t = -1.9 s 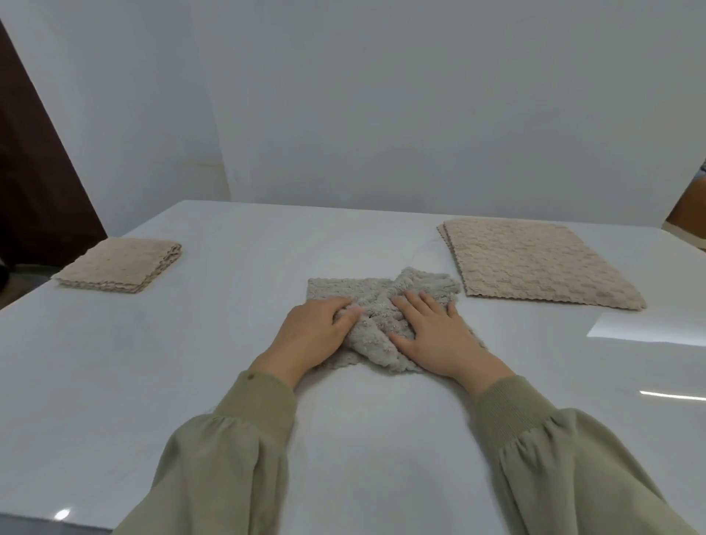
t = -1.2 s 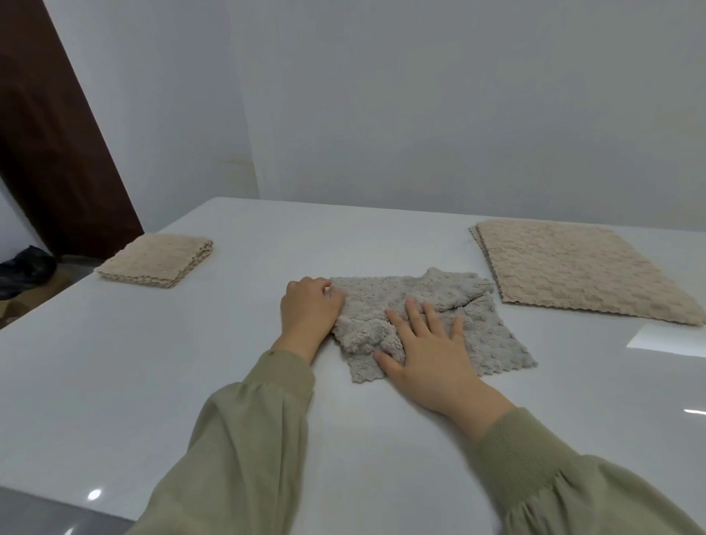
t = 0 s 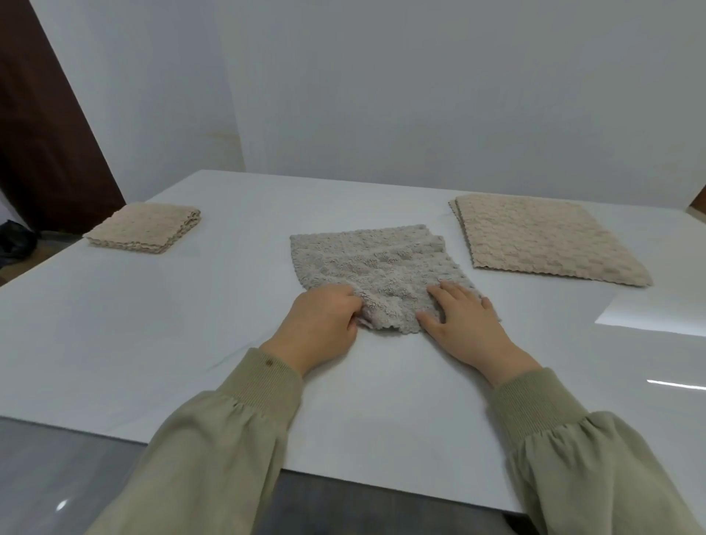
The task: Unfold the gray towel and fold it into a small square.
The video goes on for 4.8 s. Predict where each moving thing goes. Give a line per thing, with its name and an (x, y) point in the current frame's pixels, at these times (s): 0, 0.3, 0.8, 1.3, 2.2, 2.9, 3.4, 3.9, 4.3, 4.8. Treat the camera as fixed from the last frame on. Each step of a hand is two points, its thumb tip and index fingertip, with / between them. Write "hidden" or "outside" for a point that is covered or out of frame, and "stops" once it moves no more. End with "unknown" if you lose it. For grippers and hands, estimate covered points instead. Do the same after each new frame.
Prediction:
gray towel: (382, 276) (384, 290) (393, 295) (392, 303) (394, 317) (398, 316) (385, 266) (392, 278) stops
left hand: (353, 311)/(351, 316) (355, 304)/(341, 325) (363, 329)/(362, 291) (371, 300)/(370, 266) (333, 235)/(328, 225) (327, 234)/(330, 232) (311, 225)/(324, 219) (308, 271)/(314, 266) (350, 293)/(350, 285) (337, 307)/(342, 304)
right hand: (418, 310)/(427, 285) (440, 295)/(454, 321) (425, 323)/(433, 291) (400, 289)/(408, 259) (459, 251)/(453, 237) (474, 246)/(474, 254) (450, 221)/(443, 212) (475, 278)/(468, 283) (480, 299)/(471, 285) (493, 304)/(482, 300)

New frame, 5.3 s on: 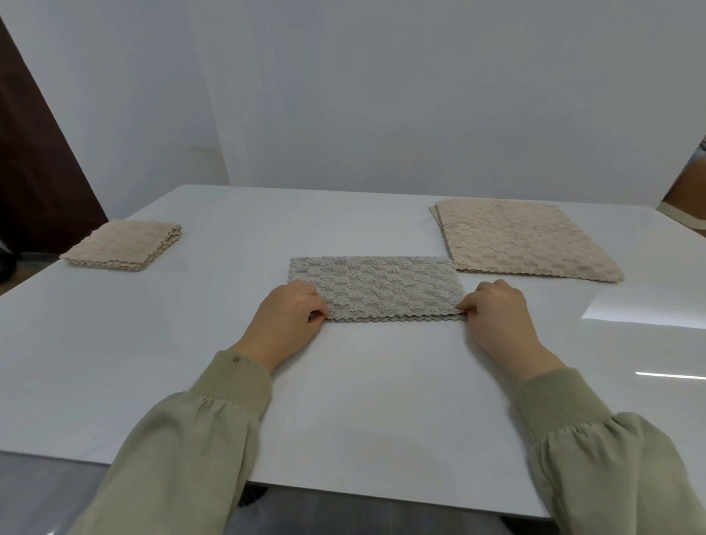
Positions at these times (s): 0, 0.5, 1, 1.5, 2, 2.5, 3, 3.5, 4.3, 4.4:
gray towel: (377, 288) (375, 288) (374, 289) (374, 287) (370, 290) (372, 293) (375, 291) (374, 289) (377, 300) (380, 307)
left hand: (317, 316)/(322, 319) (293, 291)/(281, 308) (288, 297)/(280, 313) (292, 277)/(282, 266) (353, 268)/(353, 251) (343, 277)/(330, 256) (371, 285)/(369, 262) (333, 301)/(329, 279) (345, 328)/(342, 335) (368, 338)/(364, 344)
right hand: (479, 311)/(461, 307) (467, 299)/(479, 312) (470, 302)/(477, 315) (469, 288)/(478, 294) (379, 254)/(375, 245) (403, 270)/(414, 255) (388, 279)/(390, 259) (449, 285)/(454, 273) (471, 324)/(462, 313) (484, 320)/(477, 303)

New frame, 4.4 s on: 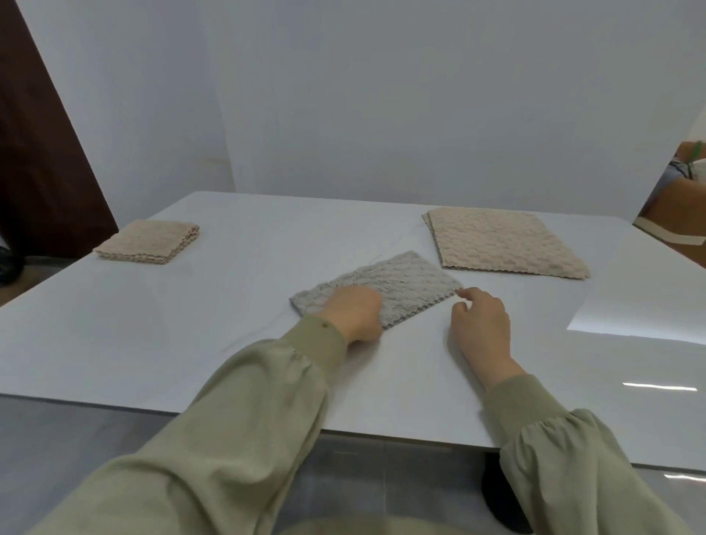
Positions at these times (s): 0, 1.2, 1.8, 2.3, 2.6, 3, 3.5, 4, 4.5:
gray towel: (378, 291) (376, 323) (385, 335) (386, 342) (385, 338) (385, 333) (382, 317) (378, 293) (380, 301)
left hand: (368, 319)/(365, 322) (357, 290)/(349, 273) (328, 258)/(318, 268) (332, 263)/(326, 265) (335, 260)/(329, 259) (338, 255)/(330, 245) (329, 243)/(332, 247) (338, 251)/(340, 258) (347, 293)/(354, 273)
right hand: (467, 304)/(461, 291) (380, 305)/(382, 283) (404, 267)/(403, 262) (386, 262)/(385, 258) (386, 269)/(387, 265) (389, 266)/(385, 253) (390, 244)/(384, 239) (403, 248)/(400, 255) (408, 298)/(405, 295)

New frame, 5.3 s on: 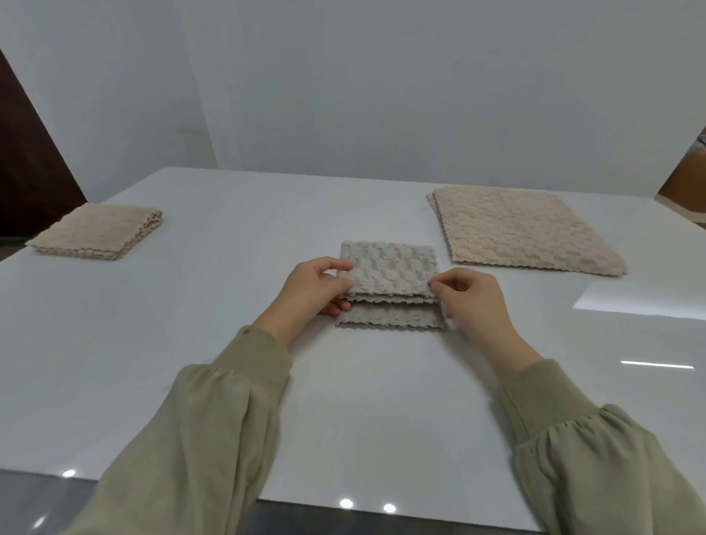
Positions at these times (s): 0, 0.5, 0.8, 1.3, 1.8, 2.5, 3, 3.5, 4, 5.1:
gray towel: (389, 283) (388, 287) (390, 287) (380, 288) (382, 289) (380, 288) (384, 292) (392, 292) (390, 292) (302, 198)
left hand: (351, 281)/(357, 268) (354, 297)/(351, 286) (355, 304)/(350, 290) (354, 309)/(349, 292) (355, 236)/(344, 238) (350, 238)/(361, 226) (368, 286)/(365, 259) (355, 320)/(351, 285) (343, 310)/(344, 310) (264, 208)/(271, 207)
right hand: (433, 281)/(430, 285) (435, 299)/(427, 302) (434, 304)/(429, 307) (376, 264)/(381, 238) (368, 277)/(377, 249) (418, 248)/(416, 226) (390, 283)/(394, 258) (439, 314)/(447, 287) (438, 323)/(432, 307) (329, 216)/(330, 217)

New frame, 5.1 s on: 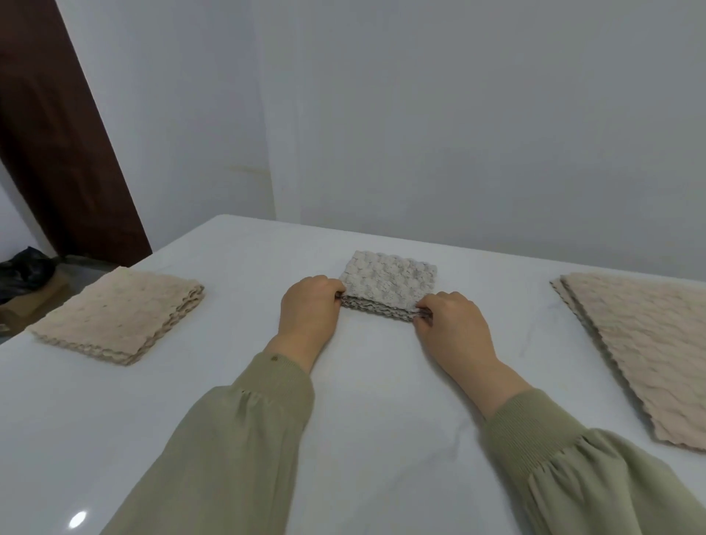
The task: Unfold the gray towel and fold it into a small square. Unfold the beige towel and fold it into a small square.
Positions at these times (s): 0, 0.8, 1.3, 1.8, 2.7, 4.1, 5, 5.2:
gray towel: (387, 283) (371, 262) (373, 268) stops
beige towel: (664, 353) (664, 353) (664, 353) (664, 353) outside (486, 419) (489, 397) (493, 401)
left hand: (333, 291)/(342, 289) (355, 288)/(354, 265) (433, 367)/(420, 327) (556, 505)/(501, 423) (563, 503)/(508, 417) (466, 460)/(444, 488) (509, 496)/(476, 429) (480, 446)/(471, 441)
right hand: (422, 313)/(423, 311) (392, 301)/(397, 274) (491, 377)/(487, 348) (671, 473)/(675, 436) outside outside/(625, 477) (638, 504)/(621, 521) (616, 509)/outside

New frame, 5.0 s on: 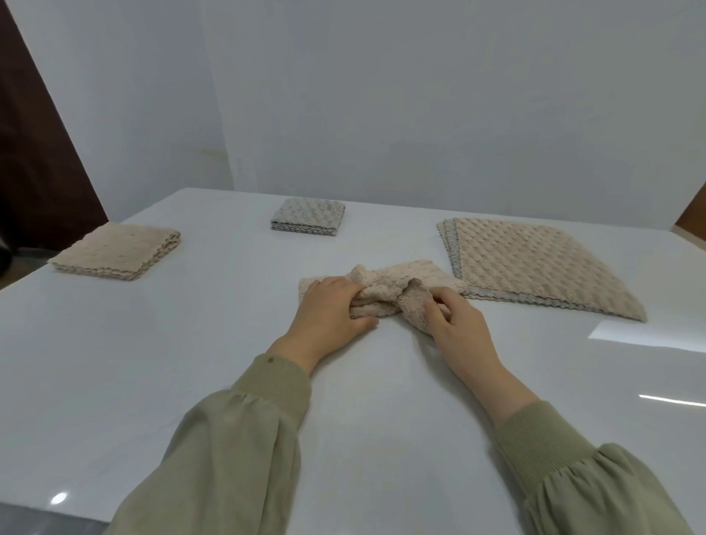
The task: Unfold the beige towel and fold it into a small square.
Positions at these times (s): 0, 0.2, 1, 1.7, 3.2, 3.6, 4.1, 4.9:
beige towel: (386, 290) (386, 290) (396, 341) (403, 333) (388, 339) (396, 363) (405, 353) (391, 356)
left hand: (377, 318)/(364, 292) (361, 293)/(357, 293) (405, 352)/(382, 308) (421, 334)/(410, 294) (390, 387)/(387, 332) (370, 352)/(375, 343) (386, 351)/(380, 320) (315, 269)/(315, 264)
right hand: (426, 297)/(423, 311) (422, 307)/(438, 331) (404, 328)/(410, 295) (463, 288)/(464, 276) (425, 381)/(423, 338) (437, 345)/(444, 339) (443, 344)/(446, 322) (445, 275)/(437, 276)

